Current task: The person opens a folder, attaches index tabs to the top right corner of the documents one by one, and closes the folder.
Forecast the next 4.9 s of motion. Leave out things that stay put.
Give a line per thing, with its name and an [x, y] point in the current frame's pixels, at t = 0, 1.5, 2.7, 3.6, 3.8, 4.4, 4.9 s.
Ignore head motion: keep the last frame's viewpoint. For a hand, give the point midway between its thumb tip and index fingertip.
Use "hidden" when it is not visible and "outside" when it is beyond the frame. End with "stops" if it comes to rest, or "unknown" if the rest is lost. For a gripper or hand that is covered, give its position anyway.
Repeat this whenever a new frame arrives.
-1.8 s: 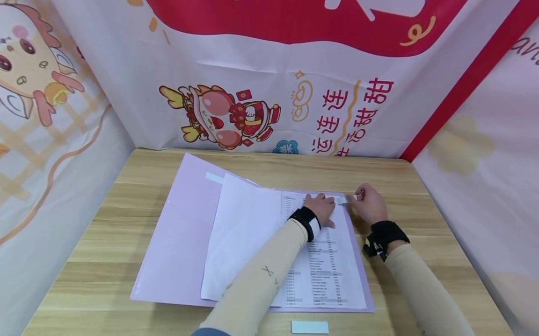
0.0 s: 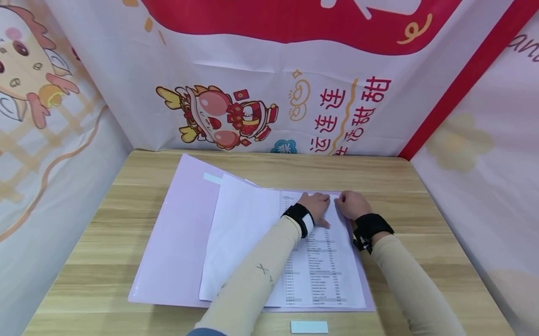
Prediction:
left hand: [326, 213] [326, 215] [326, 217] [325, 220] [328, 225] [326, 263] [321, 271]
right hand: [335, 203] [338, 201] [341, 204] [343, 202] [343, 205] [350, 234] [354, 265]

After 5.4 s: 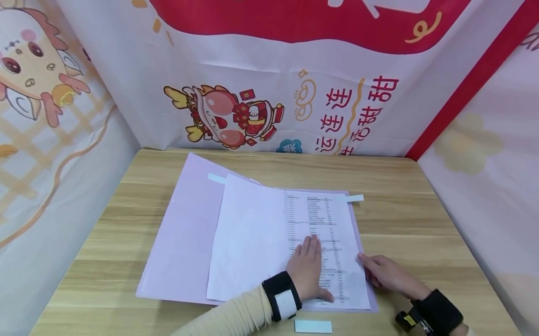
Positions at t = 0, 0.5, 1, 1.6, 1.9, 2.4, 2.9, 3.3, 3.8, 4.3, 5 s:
printed paper sheet: [324, 246] [324, 247] [327, 244] [321, 238] [316, 233] [290, 241] [257, 242] [253, 243] stops
left hand: [323, 269] [324, 267] [346, 282] [332, 270] [313, 252] [263, 269] [224, 262] [221, 265] [221, 268] [224, 276] [223, 276]
right hand: [355, 265] [349, 255] [350, 252] [354, 240] [356, 236] [328, 235] [277, 229] [259, 241] [253, 244] [254, 245] [262, 243]

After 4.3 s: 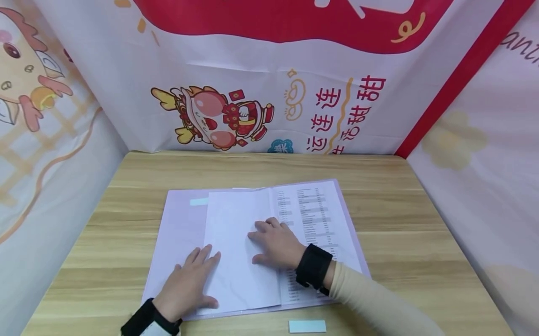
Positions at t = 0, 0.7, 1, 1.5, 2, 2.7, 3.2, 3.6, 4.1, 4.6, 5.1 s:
left hand: [216, 279] [215, 279] [217, 277] [216, 271] [210, 260] [244, 263] [281, 268] [289, 276] [286, 281] stops
right hand: [247, 246] [255, 244] [255, 245] [255, 246] [255, 244] [278, 253] [312, 288] [320, 317] [321, 325] [316, 332] [314, 330]

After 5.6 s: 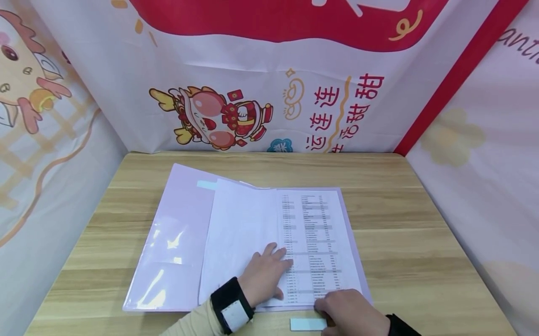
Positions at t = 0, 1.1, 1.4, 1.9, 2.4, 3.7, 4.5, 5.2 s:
pad of light blue index tabs: [308, 324] [309, 324] [312, 312] [312, 274] [308, 258] [303, 247] stops
right hand: [316, 329] [314, 329] [322, 317] [322, 282] [318, 265] [307, 248] [310, 250] [305, 245]

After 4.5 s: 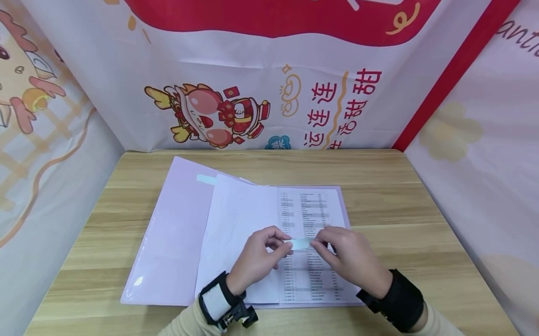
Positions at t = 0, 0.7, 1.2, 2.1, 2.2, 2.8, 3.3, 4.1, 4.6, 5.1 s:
pad of light blue index tabs: [299, 245] [299, 246] [297, 246] [294, 248] [293, 248] [295, 250] [294, 252] [288, 252] [304, 280] [315, 308]
light blue index tab: hidden hidden hidden [296, 244] [296, 244] [301, 243] [306, 243] [315, 237] stops
left hand: [288, 242] [292, 240] [292, 243] [292, 252] [291, 252] [291, 253] [291, 255] [291, 253] [306, 283] [316, 312]
right hand: [308, 247] [302, 242] [302, 242] [302, 246] [303, 246] [309, 243] [315, 242] [326, 238] [327, 233] [324, 235]

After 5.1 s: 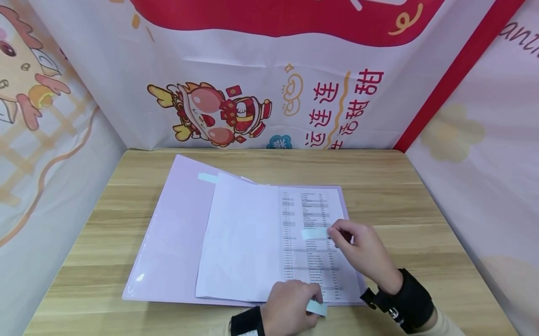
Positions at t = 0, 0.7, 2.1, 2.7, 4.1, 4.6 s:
pad of light blue index tabs: [315, 307] [314, 316] [306, 316] stops
light blue index tab: [316, 233] [315, 235] [339, 201] [347, 188] [343, 195] [343, 195]
left hand: [316, 311] [307, 316] [309, 225] [317, 185] [329, 208] [328, 209]
right hand: [324, 235] [323, 237] [349, 204] [351, 190] [346, 196] [346, 196]

